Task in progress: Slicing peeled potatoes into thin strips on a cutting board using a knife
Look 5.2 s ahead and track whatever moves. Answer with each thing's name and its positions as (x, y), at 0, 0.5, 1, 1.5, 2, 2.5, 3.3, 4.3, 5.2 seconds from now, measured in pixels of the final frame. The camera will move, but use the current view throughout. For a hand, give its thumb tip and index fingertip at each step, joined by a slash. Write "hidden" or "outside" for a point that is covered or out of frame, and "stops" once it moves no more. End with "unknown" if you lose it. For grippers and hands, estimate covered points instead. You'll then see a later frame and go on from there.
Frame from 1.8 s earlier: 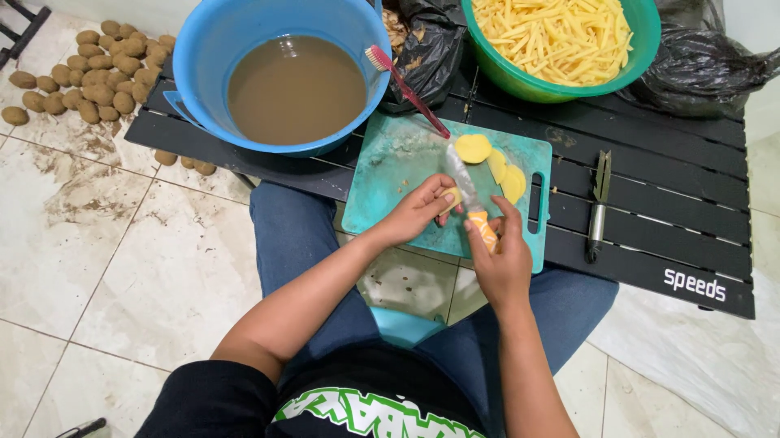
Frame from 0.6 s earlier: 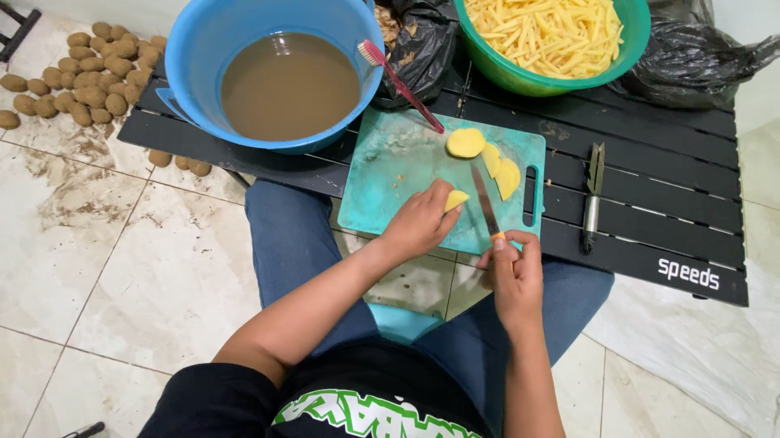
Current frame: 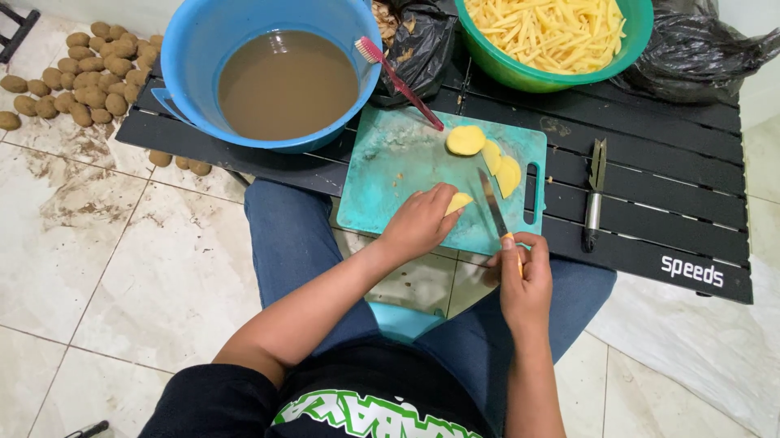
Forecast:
orange-handled knife: (498, 219) (483, 221) (487, 220) (495, 226) (489, 222) (485, 247) (476, 327) (493, 257) (475, 256)
peeled potato piece: (458, 202) (455, 202) (458, 202) (459, 203) (444, 190) (436, 189) (434, 185) (394, 159) (356, 148)
left hand: (457, 214)/(454, 195) (460, 212)/(455, 194) (459, 213)/(458, 194) (459, 215)/(458, 195) (456, 194)/(454, 176) (449, 191)/(453, 173) (443, 191)/(446, 175) (400, 163)/(413, 155) (363, 150)/(376, 147)
right hand: (508, 243)/(507, 239) (497, 242)/(494, 242) (503, 239)/(500, 238) (497, 243)/(502, 238) (483, 252)/(503, 241) (498, 266)/(492, 266) (486, 347)/(482, 351) (506, 281)/(503, 271) (498, 275)/(489, 262)

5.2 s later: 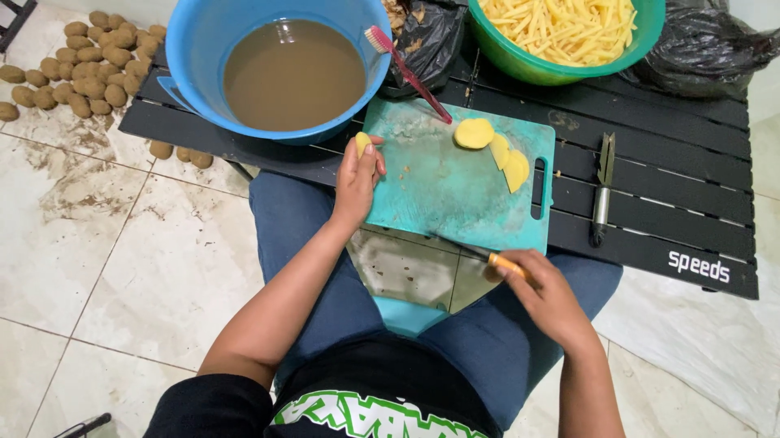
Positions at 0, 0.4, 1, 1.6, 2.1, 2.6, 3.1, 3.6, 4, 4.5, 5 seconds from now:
orange-handled knife: (480, 254) (457, 181) (451, 230) (469, 248) (484, 267) (498, 262) (500, 242) (482, 199) (503, 188) (490, 187) (470, 182)
peeled potato piece: (362, 144) (362, 142) (362, 143) (365, 145) (376, 146) (381, 148) (420, 155) (444, 171) (444, 171) (445, 175) (445, 179)
left hand: (369, 146)/(382, 143) (368, 146)/(381, 142) (368, 145)/(381, 142) (371, 148)/(383, 145) (384, 152)/(394, 147) (389, 154)/(397, 150) (428, 162)/(436, 149) (449, 173)/(447, 152) (443, 169)/(445, 149) (442, 201)/(442, 157) (446, 202)/(436, 171)
right hand: (503, 273)/(494, 261) (469, 194)/(467, 179) (475, 241)/(462, 229) (483, 279)/(474, 255) (499, 291)/(488, 265) (515, 286)/(506, 267) (516, 271)/(513, 250) (482, 225)/(488, 205) (502, 210)/(507, 197) (490, 207)/(498, 189) (479, 200)/(471, 180)

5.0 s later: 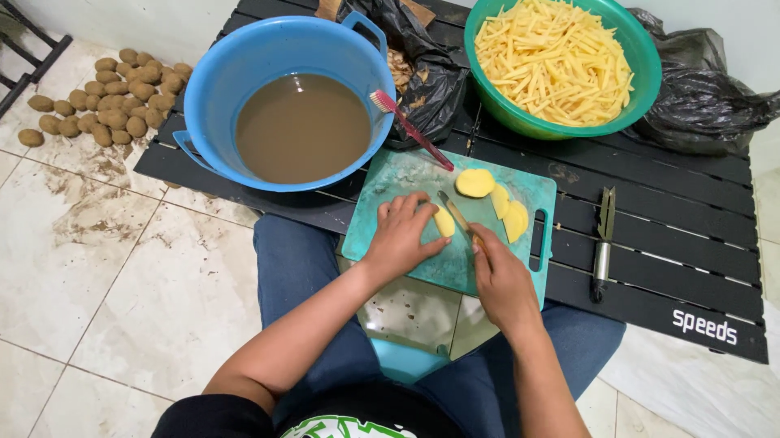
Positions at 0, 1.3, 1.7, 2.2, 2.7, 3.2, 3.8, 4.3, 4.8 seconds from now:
orange-handled knife: (467, 227) (511, 252) (524, 245) (467, 231) (465, 227) (489, 261) (465, 226) (474, 244) (479, 233)
right hand: (475, 247)/(468, 225) (532, 265)/(522, 244) (543, 262)/(533, 234) (475, 247)/(466, 230) (478, 239)/(464, 226) (500, 278)/(487, 260) (473, 235)/(462, 226) (481, 261)/(470, 247) (489, 248)/(478, 234)

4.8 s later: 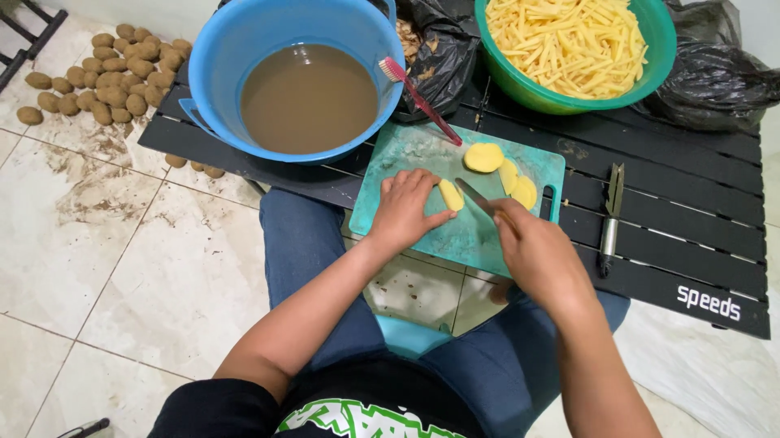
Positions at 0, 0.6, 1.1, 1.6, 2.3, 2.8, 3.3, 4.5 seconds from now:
orange-handled knife: (490, 209) (479, 213) (487, 229) (488, 236) (503, 236) (467, 215) (468, 214) (464, 225)
left hand: (452, 217)/(439, 183) (451, 217)/(439, 183) (454, 220)/(441, 185) (454, 220)/(442, 186) (446, 213)/(443, 189) (443, 211)/(441, 191) (442, 211)/(440, 190) (430, 210)/(456, 185)
right hand: (500, 224)/(488, 210) (488, 225)/(479, 213) (496, 244)/(488, 225) (497, 254)/(488, 234) (512, 260)/(502, 235) (473, 238)/(467, 215) (475, 235)/(468, 214) (470, 247)/(466, 227)

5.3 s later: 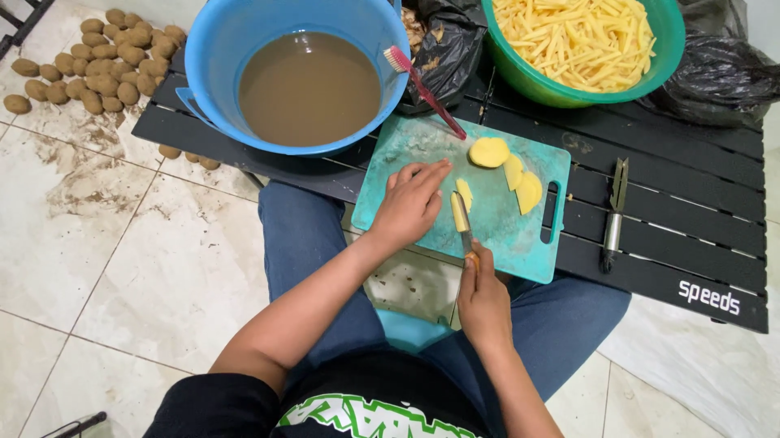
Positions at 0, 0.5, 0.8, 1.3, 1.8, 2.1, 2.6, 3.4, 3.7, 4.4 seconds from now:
orange-handled knife: (468, 237) (469, 235) (462, 229) (457, 242) (479, 263) (474, 227) (467, 213) (477, 243) (492, 262) (481, 240)
peeled potato piece: (458, 212) (454, 204) (447, 198) (442, 195) (446, 201) (447, 202) (447, 202) (445, 201) (446, 201) (434, 192)
left hand: (437, 196)/(450, 169) (434, 184)/(439, 166) (433, 193)/(436, 185) stops
right hand: (468, 263)/(469, 247) (482, 257)/(478, 237) (464, 257)/(463, 227) (452, 274)/(451, 244) (489, 291)/(485, 263) (483, 247)/(477, 222) (480, 232)/(469, 210) (488, 267)/(475, 246) (503, 277)/(498, 258) (499, 244)/(486, 227)

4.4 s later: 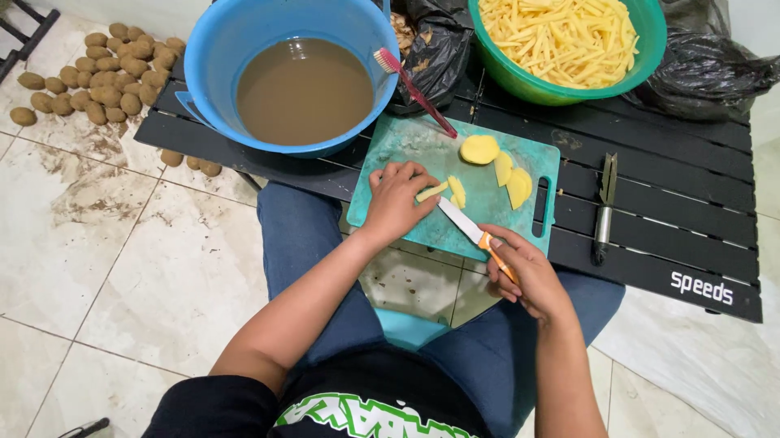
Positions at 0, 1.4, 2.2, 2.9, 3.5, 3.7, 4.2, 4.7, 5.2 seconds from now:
orange-handled knife: (478, 237) (574, 251) (498, 238) (484, 226) (458, 200) (463, 209) (476, 228) (478, 238) (498, 244)
peeled potato piece: (431, 191) (547, 40) hidden hidden hidden hidden hidden hidden hidden
thin potato strip: (456, 203) (456, 203) (456, 216) (442, 193) (444, 192) (443, 193) (442, 190) (445, 194) (442, 197)
left hand: (434, 199)/(435, 189) (545, 53)/(553, 31) (458, 236)/(453, 207) (441, 214)/(434, 196) (442, 211)/(437, 195) (442, 211)/(436, 195) (442, 209)/(434, 189) (437, 199)/(437, 199) (431, 198)/(437, 190)
right hand: (495, 241)/(483, 225) (593, 266)/(578, 243) (509, 261)/(500, 238) (492, 247)/(484, 221) (465, 220)/(456, 200) (472, 226)/(461, 208) (491, 250)/(478, 226) (494, 262)/(482, 237) (519, 254)/(506, 234)

